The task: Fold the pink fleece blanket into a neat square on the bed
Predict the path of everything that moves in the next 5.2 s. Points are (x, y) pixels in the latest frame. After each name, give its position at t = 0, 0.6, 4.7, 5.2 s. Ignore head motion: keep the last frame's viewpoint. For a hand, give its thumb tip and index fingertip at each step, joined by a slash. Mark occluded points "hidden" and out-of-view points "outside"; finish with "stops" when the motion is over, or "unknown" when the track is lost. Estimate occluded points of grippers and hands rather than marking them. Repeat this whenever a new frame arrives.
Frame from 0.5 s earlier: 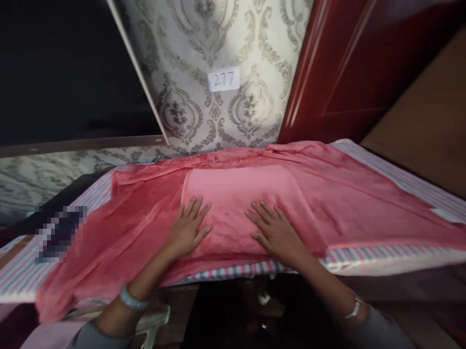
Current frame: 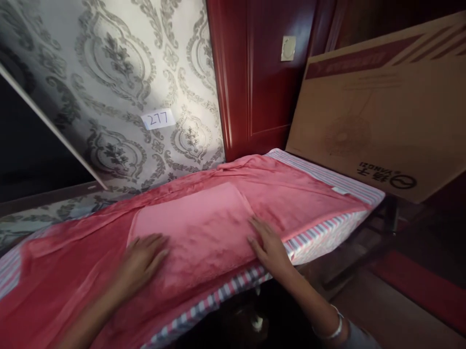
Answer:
left hand: (168, 252)/(173, 240) (242, 216)/(247, 216) unknown
right hand: (248, 238)/(245, 221) (263, 245)/(258, 226) (209, 223)/(206, 211) unknown

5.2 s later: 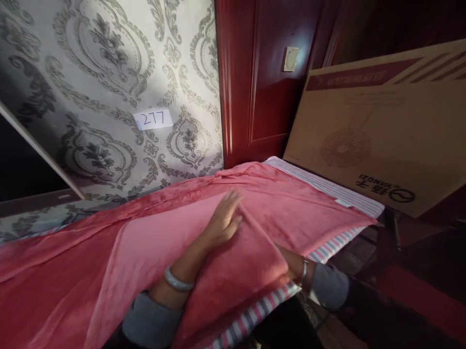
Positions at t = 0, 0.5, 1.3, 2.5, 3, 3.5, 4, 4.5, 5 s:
left hand: (239, 215)/(242, 196) (249, 231)/(244, 210) (214, 249)/(210, 225) outside/(119, 324) outside/(111, 348) (203, 292)/(194, 259) (208, 293)/(199, 261) (165, 240)/(164, 224) (159, 237)/(151, 228)

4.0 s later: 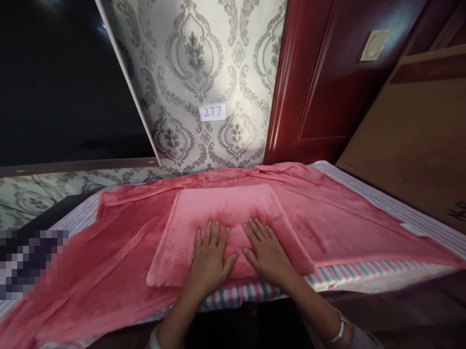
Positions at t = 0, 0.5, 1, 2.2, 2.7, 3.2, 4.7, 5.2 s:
left hand: (234, 254)/(230, 229) (209, 205)/(208, 194) (202, 204)/(197, 196) (255, 279)/(257, 247) (256, 285)/(255, 250) (209, 269)/(206, 242) (209, 270)/(205, 242) (209, 242)/(213, 221)
right hand: (245, 249)/(243, 226) (248, 187)/(251, 180) (248, 199)/(251, 193) (228, 204)/(224, 195) (230, 200)/(228, 192) (196, 214)/(192, 203) (183, 207)/(183, 196) (215, 281)/(204, 249)

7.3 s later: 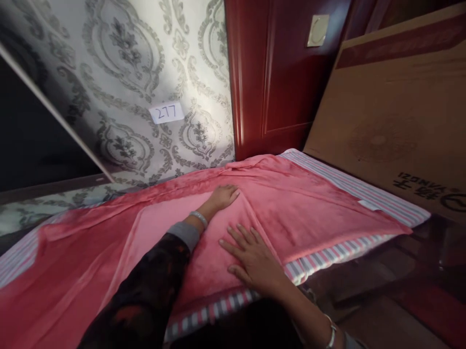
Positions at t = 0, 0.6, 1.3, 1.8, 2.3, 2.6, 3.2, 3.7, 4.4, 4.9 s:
left hand: (238, 193)/(239, 189) (221, 212)/(226, 202) (214, 202)/(218, 195) (203, 222)/(209, 210) (193, 211)/(198, 203) (191, 210)/(196, 202) (176, 224)/(180, 211) (169, 213)/(174, 207) (228, 212)/(232, 200) (240, 200)/(237, 191)
right hand: (226, 271)/(219, 244) (205, 275)/(196, 251) (206, 274)/(197, 249) (188, 280)/(182, 257) (185, 286)/(177, 262) (184, 284)/(177, 261) (141, 328)/(131, 299) (143, 327)/(132, 298) (213, 280)/(205, 254) (216, 281)/(206, 253)

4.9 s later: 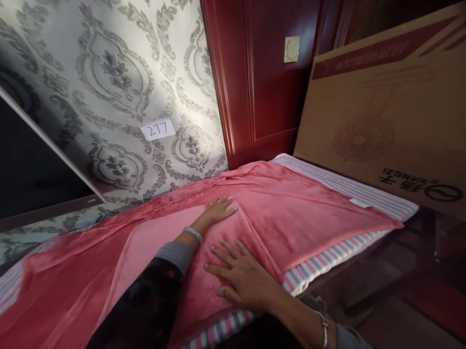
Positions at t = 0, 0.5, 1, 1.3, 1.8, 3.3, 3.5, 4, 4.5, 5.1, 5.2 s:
left hand: (236, 209)/(233, 199) (232, 200)/(229, 193) (243, 210)/(237, 199) (239, 202)/(238, 198) (230, 197)/(231, 194) (203, 229)/(209, 217) (201, 234)/(205, 219) (195, 225)/(200, 214) (176, 237)/(182, 223) (163, 230)/(170, 223) (160, 228)/(165, 222)
right hand: (215, 298)/(204, 268) (216, 293)/(206, 263) (230, 274)/(225, 246) (230, 273)/(225, 246) (230, 272)/(223, 247) (184, 304)/(175, 276) (173, 321)/(164, 289) (177, 318)/(167, 288) (146, 339)/(139, 305) unknown

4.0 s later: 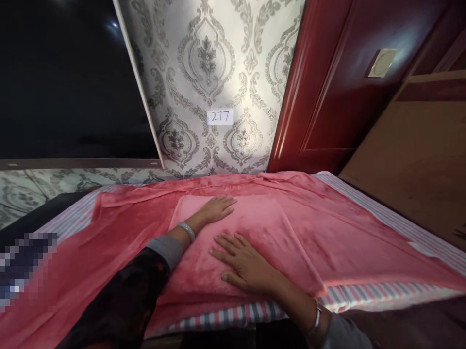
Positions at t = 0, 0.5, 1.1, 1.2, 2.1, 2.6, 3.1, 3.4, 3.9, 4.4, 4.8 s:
left hand: (233, 209)/(236, 201) (217, 214)/(221, 204) (202, 204)/(206, 200) (199, 202)/(202, 199) (199, 217)/(202, 206) (199, 209)/(201, 200) (246, 233)/(250, 217) (244, 230)/(248, 214) (280, 218)/(274, 203) (278, 203)/(273, 196) (276, 204)/(275, 194)
right hand: (219, 281)/(209, 253) (198, 286)/(189, 257) unknown

